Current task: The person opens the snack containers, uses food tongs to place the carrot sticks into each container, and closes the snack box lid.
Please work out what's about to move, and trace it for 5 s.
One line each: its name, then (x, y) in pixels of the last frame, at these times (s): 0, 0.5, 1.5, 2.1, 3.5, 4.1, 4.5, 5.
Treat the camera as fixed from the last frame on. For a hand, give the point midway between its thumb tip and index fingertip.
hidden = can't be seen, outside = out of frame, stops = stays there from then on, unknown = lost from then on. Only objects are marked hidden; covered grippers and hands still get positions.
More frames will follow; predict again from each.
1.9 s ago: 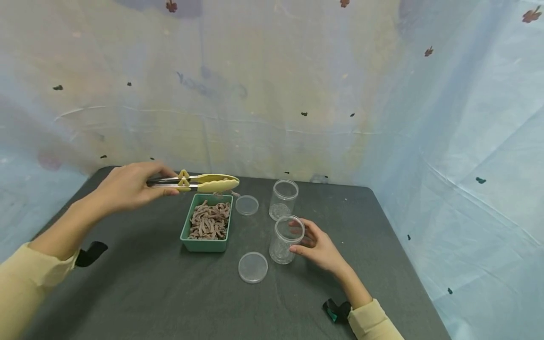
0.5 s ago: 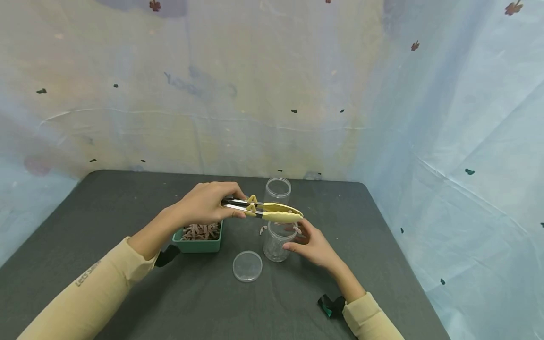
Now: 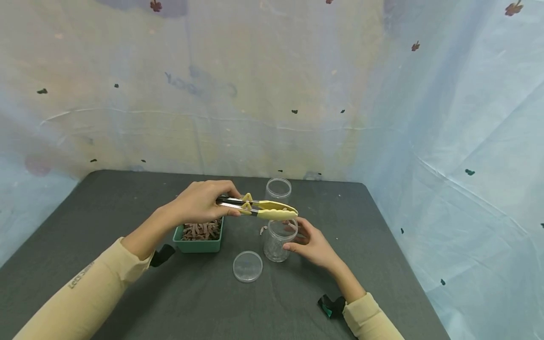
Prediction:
yellow-tipped metal food tongs: (257, 208) (258, 210) (244, 202) (188, 198) (184, 209) (175, 210) (168, 204) (167, 199)
bunch of brownish snack sticks: (286, 222) (286, 222) (276, 250) stops
bunch of brownish snack sticks: hidden hidden hidden hidden (213, 214) (213, 213) (211, 204) (210, 197)
left hand: (236, 209) (238, 212) (223, 206) (168, 202) (165, 211) (156, 213) (149, 210) (146, 204)

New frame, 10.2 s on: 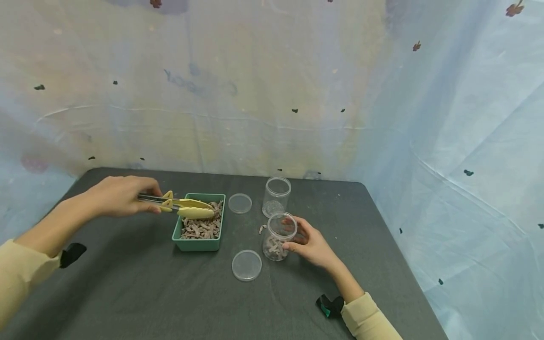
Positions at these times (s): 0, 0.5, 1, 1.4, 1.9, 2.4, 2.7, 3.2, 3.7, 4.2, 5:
yellow-tipped metal food tongs: (177, 205) (171, 197) (178, 195) (199, 189) (234, 192) (253, 207) (254, 214) (251, 214) (251, 214) (249, 213) (222, 196)
bunch of brownish snack sticks: (212, 211) (213, 200) (220, 196) (244, 189) (280, 191) (297, 209) (297, 217) (293, 218) (291, 221) (286, 229) (275, 249)
left hand: (158, 207) (151, 202) (158, 198) (178, 193) (214, 198) (233, 212) (234, 217) (232, 217) (231, 216) (230, 216) (201, 200)

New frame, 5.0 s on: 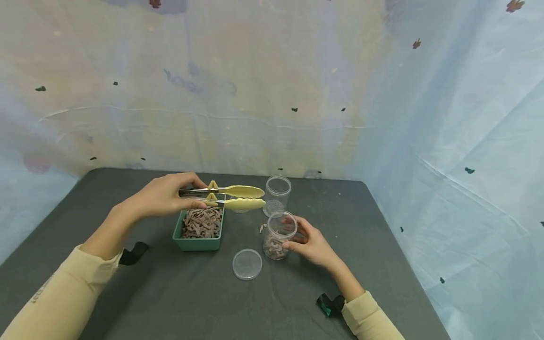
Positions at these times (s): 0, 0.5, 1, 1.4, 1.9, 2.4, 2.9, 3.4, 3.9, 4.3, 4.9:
yellow-tipped metal food tongs: (223, 195) (179, 192) (181, 200) (185, 204) (188, 204) (186, 202) (178, 199) (176, 197) (189, 187) (215, 189) (249, 199)
bunch of brownish snack sticks: hidden hidden hidden (212, 208) (214, 207) (216, 206) (213, 198) (212, 194) (228, 181) (254, 184) (288, 194)
left hand: (202, 200) (161, 194) (163, 201) (169, 204) (171, 206) (169, 205) (159, 204) (156, 202) (168, 192) (195, 195) (230, 204)

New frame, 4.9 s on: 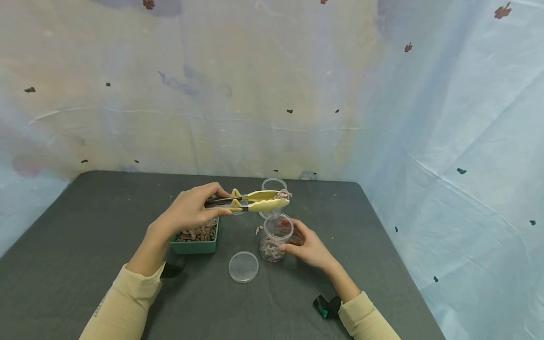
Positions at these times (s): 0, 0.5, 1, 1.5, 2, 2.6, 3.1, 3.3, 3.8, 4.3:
yellow-tipped metal food tongs: (246, 201) (251, 216) (247, 221) (247, 220) (239, 215) (182, 201) (157, 213) (154, 215) (165, 215) (169, 215)
bunch of brownish snack sticks: (284, 195) (289, 214) (286, 220) (272, 249) hidden hidden hidden hidden hidden hidden
left hand: (226, 207) (232, 220) (229, 225) (228, 225) (219, 219) (162, 206) (136, 214) (134, 216) (150, 214) (152, 216)

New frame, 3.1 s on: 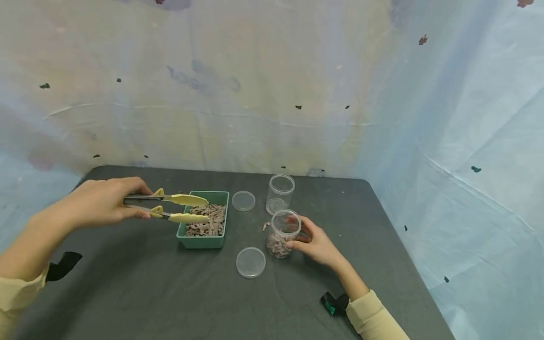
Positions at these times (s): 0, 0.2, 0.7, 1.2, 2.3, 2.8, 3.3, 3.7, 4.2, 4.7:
yellow-tipped metal food tongs: (167, 207) (164, 209) (175, 209) (178, 210) (175, 203) (171, 198) (169, 193) (171, 190) (181, 185) (201, 180)
bunch of brownish snack sticks: hidden hidden hidden (207, 219) (210, 214) (210, 209) (210, 203) (215, 200) (225, 195) (246, 191)
left hand: (147, 208) (145, 209) (160, 208) (161, 210) (154, 204) (151, 200) (148, 197) (151, 193) (158, 187) (179, 183)

